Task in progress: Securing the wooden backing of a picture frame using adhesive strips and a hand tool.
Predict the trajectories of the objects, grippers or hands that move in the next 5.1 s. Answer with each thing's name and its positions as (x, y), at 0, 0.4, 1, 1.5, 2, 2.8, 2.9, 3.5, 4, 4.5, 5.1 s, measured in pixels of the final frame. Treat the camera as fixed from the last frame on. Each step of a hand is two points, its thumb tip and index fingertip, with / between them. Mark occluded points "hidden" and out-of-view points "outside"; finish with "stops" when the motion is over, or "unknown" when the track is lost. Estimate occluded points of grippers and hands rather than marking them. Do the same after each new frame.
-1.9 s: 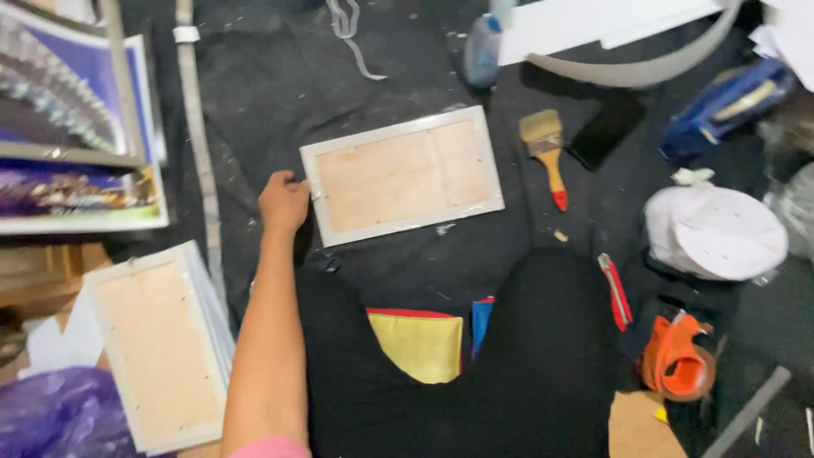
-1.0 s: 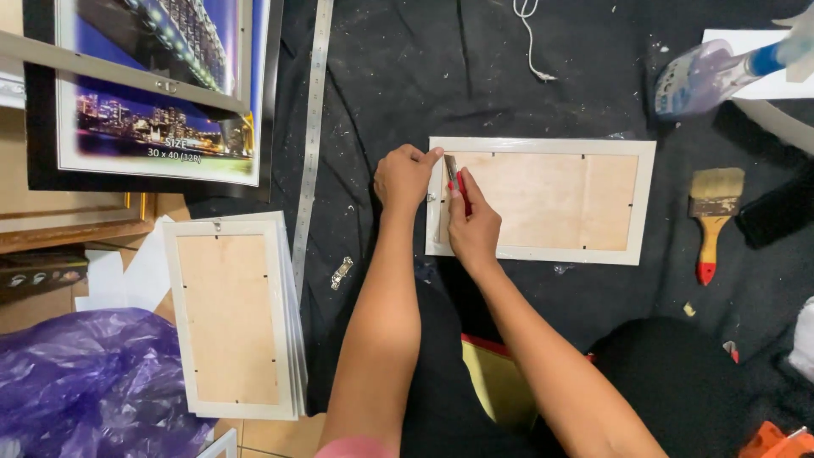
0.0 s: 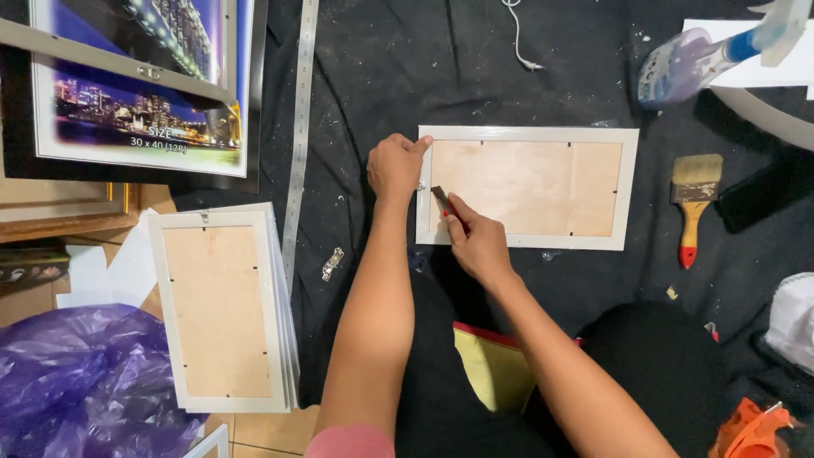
white picture frame with wooden backing: (525, 187) (525, 187) (525, 187) (525, 187) (525, 187) (525, 187) (525, 187) (525, 187) (533, 180) (544, 173) (469, 102)
large red utility knife: (450, 214) (457, 179) (447, 180) (465, 207) (454, 225) (456, 253) (484, 251) (635, 224) (654, 221) (676, 223) (633, 253)
left hand: (424, 144)/(414, 153) (426, 159)/(415, 153) (424, 156)/(415, 151) (426, 163)/(412, 162) (426, 173)/(416, 166) (431, 180)/(417, 169) (437, 191)/(414, 183) (420, 210)/(415, 208) (461, 182)/(405, 188) (448, 156)/(432, 182) (349, 123)/(353, 167)
right hand: (451, 218)/(451, 195) (455, 181)/(460, 158) (446, 184)/(449, 161) (461, 213)/(465, 188) (450, 230)/(454, 206) (458, 262)/(456, 239) (479, 260)/(488, 232) (617, 229)/(634, 233) (637, 227)/(646, 230) (637, 225)/(697, 217) (593, 190)/(656, 173)

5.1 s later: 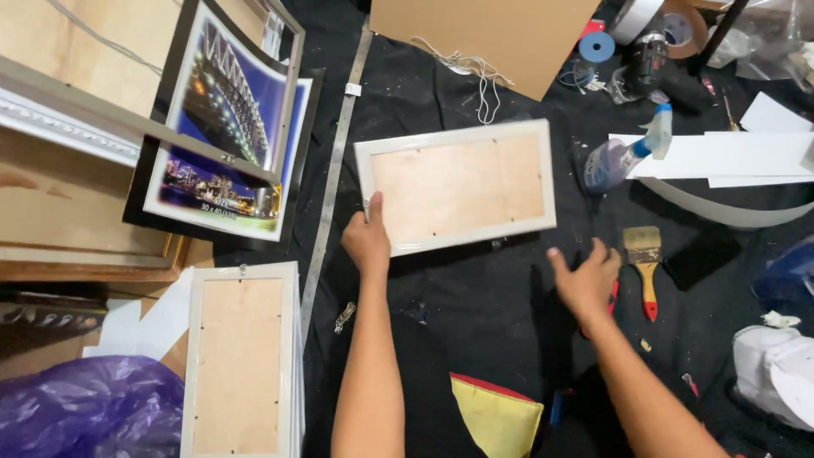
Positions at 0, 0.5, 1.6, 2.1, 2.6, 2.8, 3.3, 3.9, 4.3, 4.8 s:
white picture frame with wooden backing: (458, 187) (379, 133) (377, 124) stops
white picture frame with wooden backing: (239, 364) (239, 364) (239, 364) (239, 364) (222, 339) (207, 342) (237, 306) (483, 249) (489, 247) (495, 246)
large red utility knife: (610, 298) (610, 298) (610, 298) (610, 298) (610, 298) (610, 298) (610, 298) (610, 298) (610, 298) (600, 284)
left hand: (377, 196)/(376, 228) (335, 172)/(348, 194) (456, 280)/(426, 244) (281, 382)/(230, 371) (268, 394)/(223, 368) (241, 404)/(212, 374) (225, 411)/(146, 440) (404, 236)/(396, 242) (433, 231)/(416, 231) (422, 243)/(402, 234)
right hand: (552, 253)/(596, 241) (493, 307)/(553, 269) (596, 375)/(609, 357) (347, 364)/(348, 342) (256, 373)/(279, 351) (234, 382)/(243, 360) (265, 349)/(255, 333) (611, 260)/(609, 248) (581, 276)/(583, 260) (592, 290)/(613, 296)

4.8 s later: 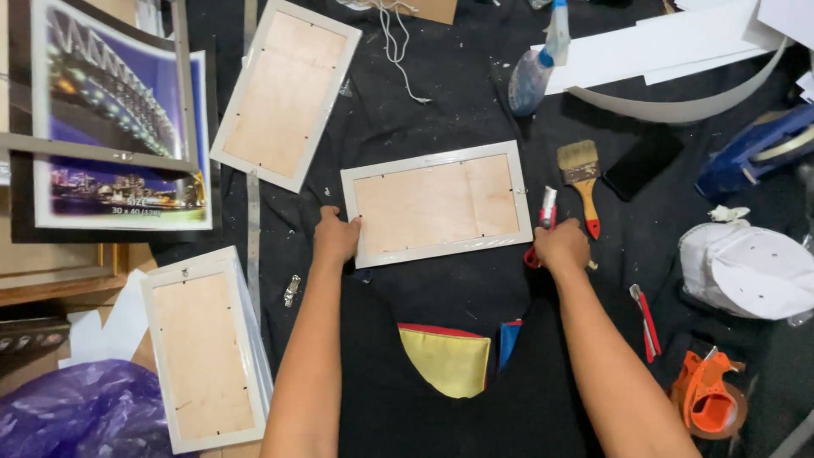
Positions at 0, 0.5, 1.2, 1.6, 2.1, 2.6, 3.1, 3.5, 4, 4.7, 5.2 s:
large red utility knife: (544, 223) (548, 200) (471, 186) (465, 190) (474, 210) (463, 205) (383, 210) (395, 206) (414, 221) (379, 216) (381, 213)
left hand: (353, 218)/(334, 212) (360, 219)/(344, 200) (442, 169)/(440, 145) (442, 172)/(440, 151) (454, 167)/(448, 157) (424, 163)/(420, 128) (371, 183)/(373, 170) (375, 184)/(374, 169) (378, 181)/(375, 170) (362, 235)/(348, 225) (355, 222)/(339, 223)
right hand: (540, 230)/(565, 231) (559, 207)/(556, 202) (466, 188)/(473, 173) (466, 176)/(471, 169) (469, 210)/(478, 196) (468, 210)/(470, 203) (384, 199)/(390, 195) (397, 191)/(394, 192) (406, 228)/(417, 212) (382, 225)/(378, 213) (375, 211)/(390, 211)

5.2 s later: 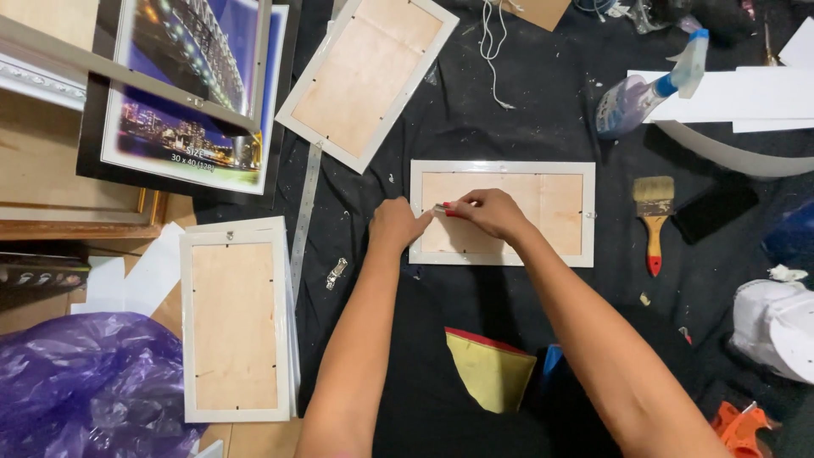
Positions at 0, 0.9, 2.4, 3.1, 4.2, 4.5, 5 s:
large red utility knife: (453, 209) (483, 241) (571, 250) (553, 241) (590, 218) (593, 216) (606, 218)
left hand: (427, 213)/(403, 210) (455, 262)/(461, 234) (545, 269)/(551, 252) (537, 234)/(538, 216) (414, 208)/(408, 210) (422, 201)/(411, 208) (447, 174)/(433, 191)
right hand: (450, 205)/(459, 208) (485, 244)/(484, 235) (573, 248)/(576, 241) (578, 226)/(570, 238) (582, 221)/(601, 223) (587, 223)/(602, 222) (595, 214)/(607, 218)

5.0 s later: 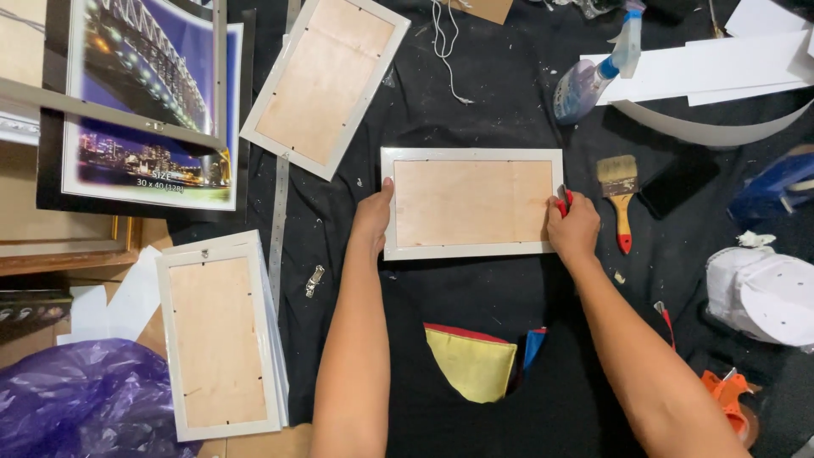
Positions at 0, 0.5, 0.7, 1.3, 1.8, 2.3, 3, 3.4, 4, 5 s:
large red utility knife: (563, 202) (531, 238) (536, 237) (582, 250) (575, 224) (568, 226) (569, 239) (411, 225) (392, 221) (530, 251)
left hand: (392, 174)/(387, 192) (396, 179)/(396, 189) (390, 188)/(381, 190) (489, 236)/(492, 199) (498, 243)/(495, 208) (501, 250)/(495, 206) (504, 249)/(496, 205) (375, 191)/(370, 185) (377, 196)/(378, 194) (476, 229)/(482, 187)
right hand: (552, 200)/(565, 203) (512, 237)/(540, 231) (519, 237)/(543, 236) (582, 255)/(597, 236) (571, 237)/(582, 221) (569, 243)/(575, 234) (570, 255)/(577, 252) (413, 246)/(417, 215) (393, 247)/(398, 219) (536, 258)/(532, 246)

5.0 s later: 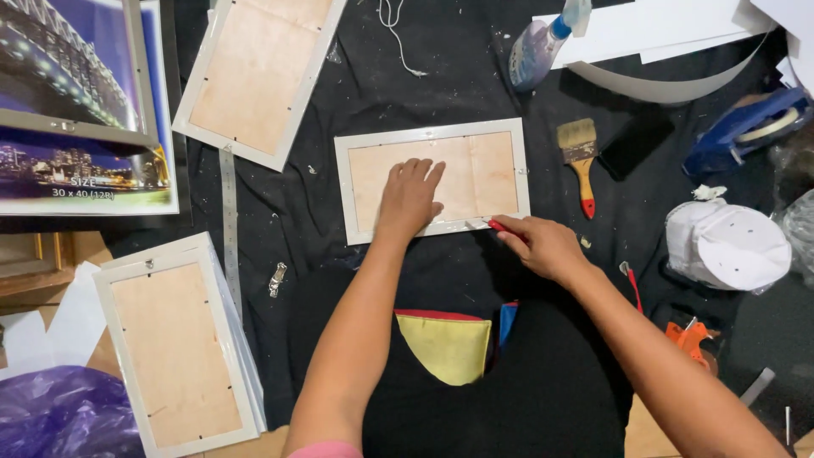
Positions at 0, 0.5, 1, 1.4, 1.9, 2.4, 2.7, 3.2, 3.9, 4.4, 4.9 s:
large red utility knife: (496, 226) (477, 220) (480, 222) (481, 222) (535, 208) (534, 214) (548, 226) hidden hidden hidden (550, 243)
left hand: (439, 208)/(442, 164) (440, 215)/(445, 165) (441, 221)/(447, 165) (448, 216)/(444, 169) (467, 211)/(465, 166) (490, 210)/(488, 165) (498, 211)/(495, 160) (499, 217)/(492, 142) (502, 217)/(492, 141) (502, 216)/(500, 135) (502, 214)/(500, 128)
right hand: (502, 234)/(497, 221) (486, 226)/(478, 215) (490, 233)/(481, 219) (489, 231)/(480, 218) (531, 215)/(534, 202) (530, 221)/(535, 209) (540, 199)/(533, 206) (517, 198)/(520, 202) (518, 193)/(522, 209) (515, 186)/(529, 192) (512, 176)/(518, 186)

